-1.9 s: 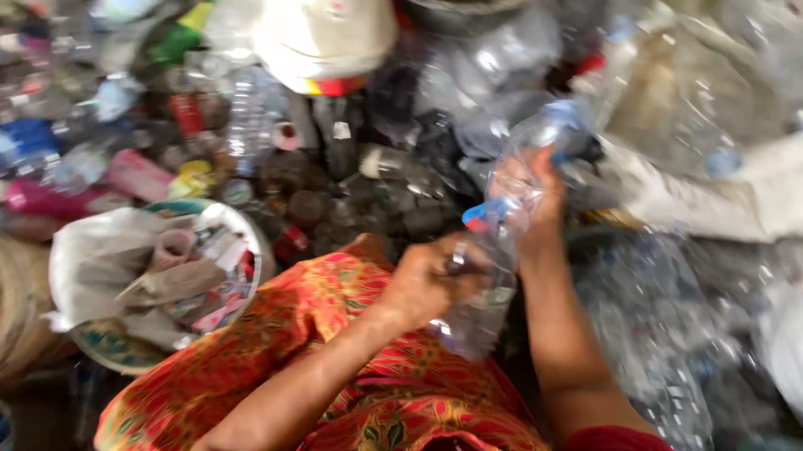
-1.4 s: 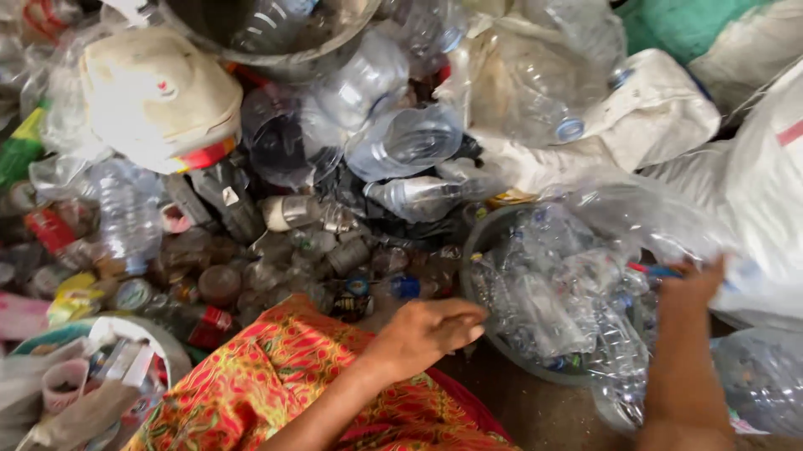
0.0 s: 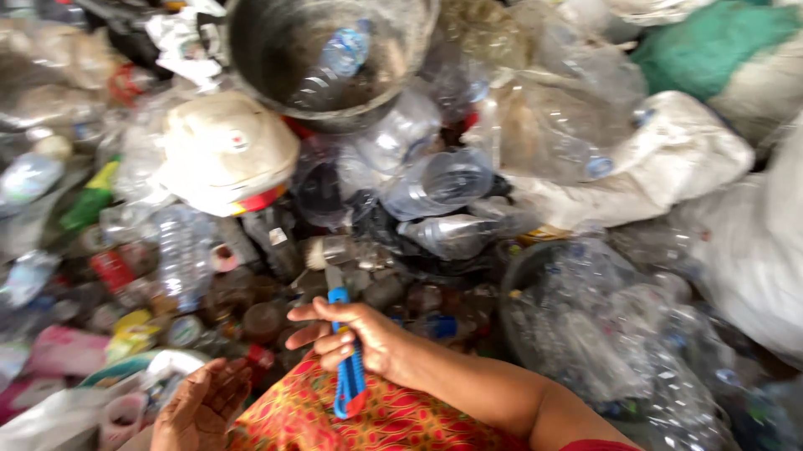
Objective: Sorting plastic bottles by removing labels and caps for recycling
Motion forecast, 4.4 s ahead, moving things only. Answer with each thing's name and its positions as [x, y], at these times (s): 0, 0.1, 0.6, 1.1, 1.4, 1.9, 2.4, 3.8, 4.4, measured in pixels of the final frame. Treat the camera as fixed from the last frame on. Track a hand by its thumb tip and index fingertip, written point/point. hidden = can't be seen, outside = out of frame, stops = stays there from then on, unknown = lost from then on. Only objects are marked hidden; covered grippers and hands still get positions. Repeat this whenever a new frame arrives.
blue utility knife: [345, 348] [319, 355] [305, 371] [300, 363] [300, 361] [302, 362] [304, 361] [307, 362] [435, 286]
dark basin of clear bottles: [602, 336] [602, 336] [602, 336] [602, 336] [602, 336] [602, 336] [602, 336] [602, 336] [545, 331]
left hand: [199, 380]/[222, 364] [191, 393]/[218, 377] outside/[184, 436] outside/[170, 443] outside/[163, 444] outside/[158, 449] outside/[158, 450] outside/[160, 450] outside
right hand: [319, 303]/[299, 316] [295, 310]/[272, 329] [277, 341]/[251, 356] [272, 334]/[245, 350] [274, 332]/[248, 349] [278, 328]/[250, 349] [280, 329]/[252, 350] [289, 331]/[255, 350] [432, 293]/[427, 286]

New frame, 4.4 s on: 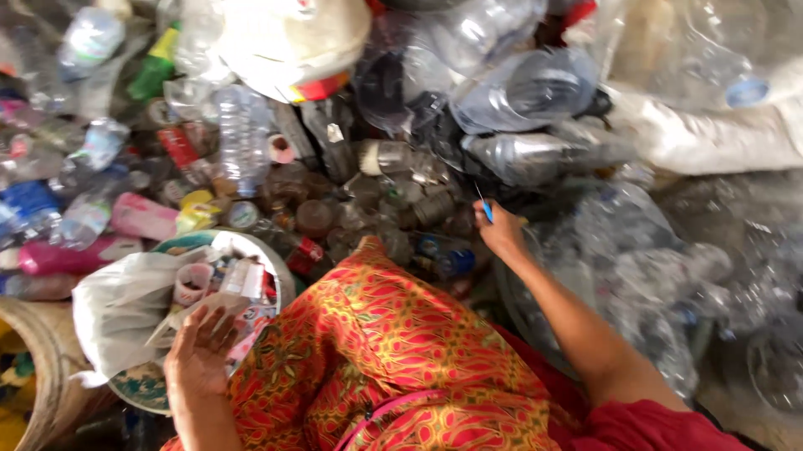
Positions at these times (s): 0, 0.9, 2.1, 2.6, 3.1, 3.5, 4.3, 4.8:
blue utility knife: [487, 210] [479, 237] [450, 202] [482, 211] [508, 218] [526, 222] [498, 238] [472, 218]
dark basin of clear bottles: [605, 278] [585, 291] [570, 274] stops
left hand: [188, 324]/[203, 310] [203, 333]/[216, 320] [201, 296]/[211, 289] [394, 204]/[387, 187] [381, 228]/[382, 222] [479, 265]/[476, 251] [452, 256]/[451, 242] [402, 269]/[404, 254]
right hand: [481, 217]/[477, 209] [474, 247]/[483, 250] [420, 221]/[419, 204] unknown

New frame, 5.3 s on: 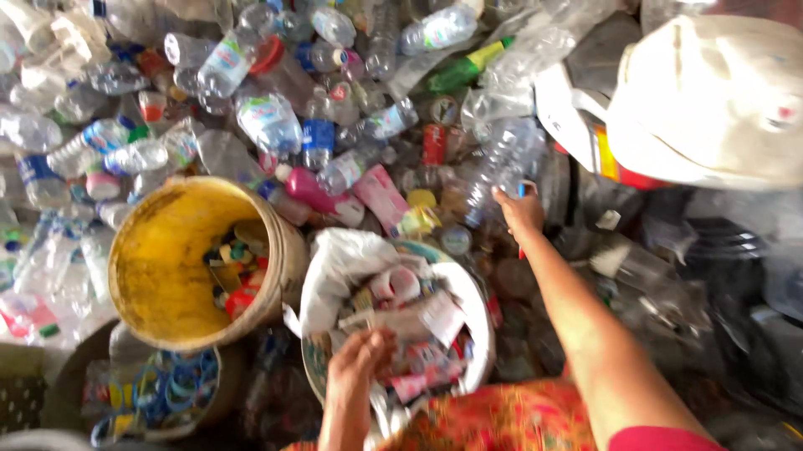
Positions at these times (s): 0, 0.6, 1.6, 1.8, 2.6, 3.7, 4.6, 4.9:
blue utility knife: [523, 207] [430, 164] [446, 241] [474, 315] [437, 358] [391, 367] [448, 367] [487, 343]
small clear bottle with blue neck ring: [380, 124] [380, 124] [383, 252] [378, 340] [347, 367] [327, 316] [347, 326] [280, 335]
blue and red printed label: [391, 119] [391, 119] [406, 280] [412, 380] [393, 409] [382, 311] [413, 316] [512, 272]
left hand: [376, 342]/[387, 335] [362, 363]/[378, 348] [346, 311]/[350, 278] [359, 318]/[358, 277] [350, 327]/[302, 298] [299, 285]/[296, 276] [332, 289]/[332, 282] [222, 312]/[220, 310]
right hand: [493, 191]/[517, 203] [436, 164]/[430, 150] [441, 274]/[424, 251] [454, 352]/[458, 335] [434, 367]/[441, 355] [380, 356]/[369, 344] [421, 338]/[417, 329] [493, 287]/[484, 260]

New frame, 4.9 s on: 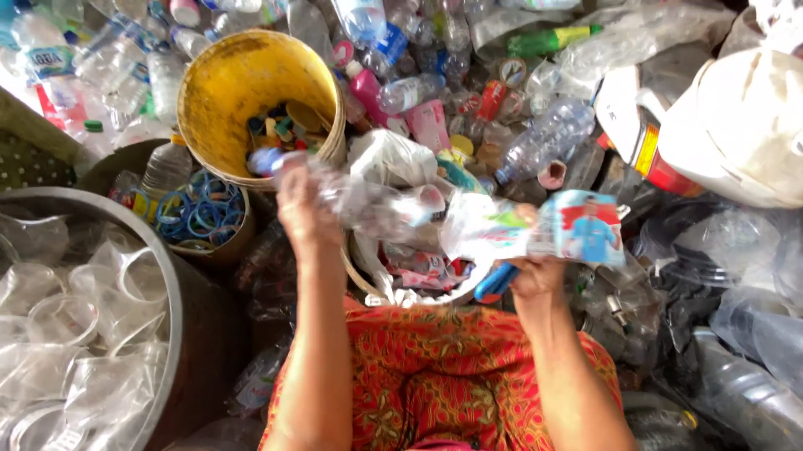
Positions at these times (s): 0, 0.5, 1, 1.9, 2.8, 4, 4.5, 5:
blue utility knife: [502, 277] [439, 240] [467, 225] outside [642, 312] [604, 185] outside [603, 261]
small clear bottle with blue neck ring: [351, 200] [374, 202] [359, 208] outside hidden hidden hidden hidden
blue and red printed label: [546, 228] [496, 224] [449, 220] stops
ribbed bluish clear bottle: [547, 139] [547, 139] [547, 139] [547, 139] [547, 139] [487, 190] outside hidden
left hand: [309, 164]/[301, 165] [339, 166]/[329, 162] [318, 172]/[314, 167] outside [463, 247]/[467, 246] [500, 228]/[472, 154] outside [492, 265]/[497, 256]
right hand: [527, 234]/[525, 213] [419, 253]/[420, 214] [457, 232]/[468, 207] outside [622, 317]/[618, 310] [546, 185]/[569, 158] outside [586, 265]/[594, 258]

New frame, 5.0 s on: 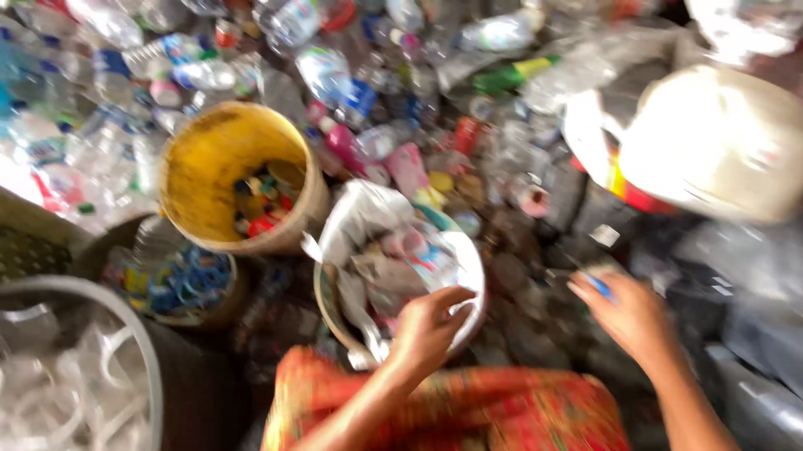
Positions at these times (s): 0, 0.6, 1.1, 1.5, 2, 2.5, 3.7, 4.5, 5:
blue utility knife: [595, 284] [371, 144] [488, 281] [615, 364] [590, 395] [585, 329] [455, 306] [461, 228] [529, 383]
small smooth clear bottle: [384, 139] [395, 131] [396, 222] [552, 319] [496, 288] [504, 316] [400, 257] [367, 300] outside
pale pink and green label: [378, 142] [404, 184] [437, 238] [551, 333] [513, 309] [504, 340] [430, 278] [442, 298] [442, 298]
light blue bottle cap: hidden hidden [312, 182] [504, 216] [414, 178] [460, 181] [327, 197] [417, 320] [487, 415]
left hand: [476, 315]/[480, 304] [379, 270]/[395, 267] [384, 218]/[360, 189] [565, 319]/[515, 258] [492, 265]/[462, 228] [489, 268]/[481, 240] [391, 221]/[370, 222] [412, 295]/[389, 242] [409, 431]/[423, 399]
right hand: [579, 291]/[587, 282] [367, 134]/[378, 130] [487, 237]/[490, 255] [610, 374]/[614, 358] [571, 390]/[573, 374] [546, 319]/[547, 310] [432, 299]/[434, 285] [435, 219]/[442, 237] [497, 412]/[479, 389]

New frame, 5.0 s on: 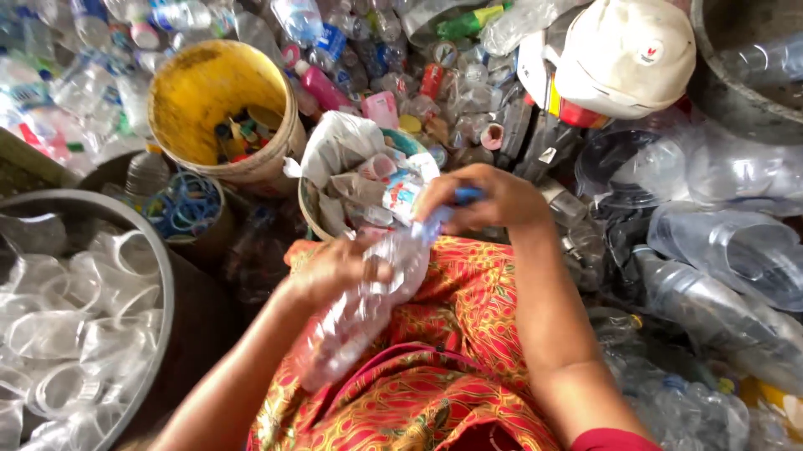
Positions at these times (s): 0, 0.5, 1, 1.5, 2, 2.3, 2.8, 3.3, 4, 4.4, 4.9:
blue utility knife: [462, 195] [381, 151] [466, 200] [471, 217] [489, 207] [500, 212] [499, 222] [587, 306] [630, 437] [627, 449] [515, 187]
small smooth clear bottle: [366, 301] [351, 206] [395, 151] [387, 138] [415, 142] [430, 180] [436, 153] [549, 227] [629, 379] hidden hidden
left hand: [379, 262]/[392, 249] [370, 197]/[349, 173] [400, 127]/[397, 132] [352, 103]/[356, 106] [411, 137]/[420, 146] [394, 128]/[416, 139] [445, 150]/[450, 135] [565, 196]/[557, 199] [588, 415]/[601, 386] [609, 377]/[614, 366] [392, 174]/[398, 178]
right hand: [440, 220]/[427, 205] [353, 167]/[364, 157] [431, 203]/[440, 155] [428, 228]/[457, 160] [446, 199]/[462, 193] [472, 214]/[484, 209] [468, 208]/[479, 196] [554, 281]/[570, 280] [625, 415]/[636, 430] [604, 438]/[640, 436] [495, 180]/[495, 180]

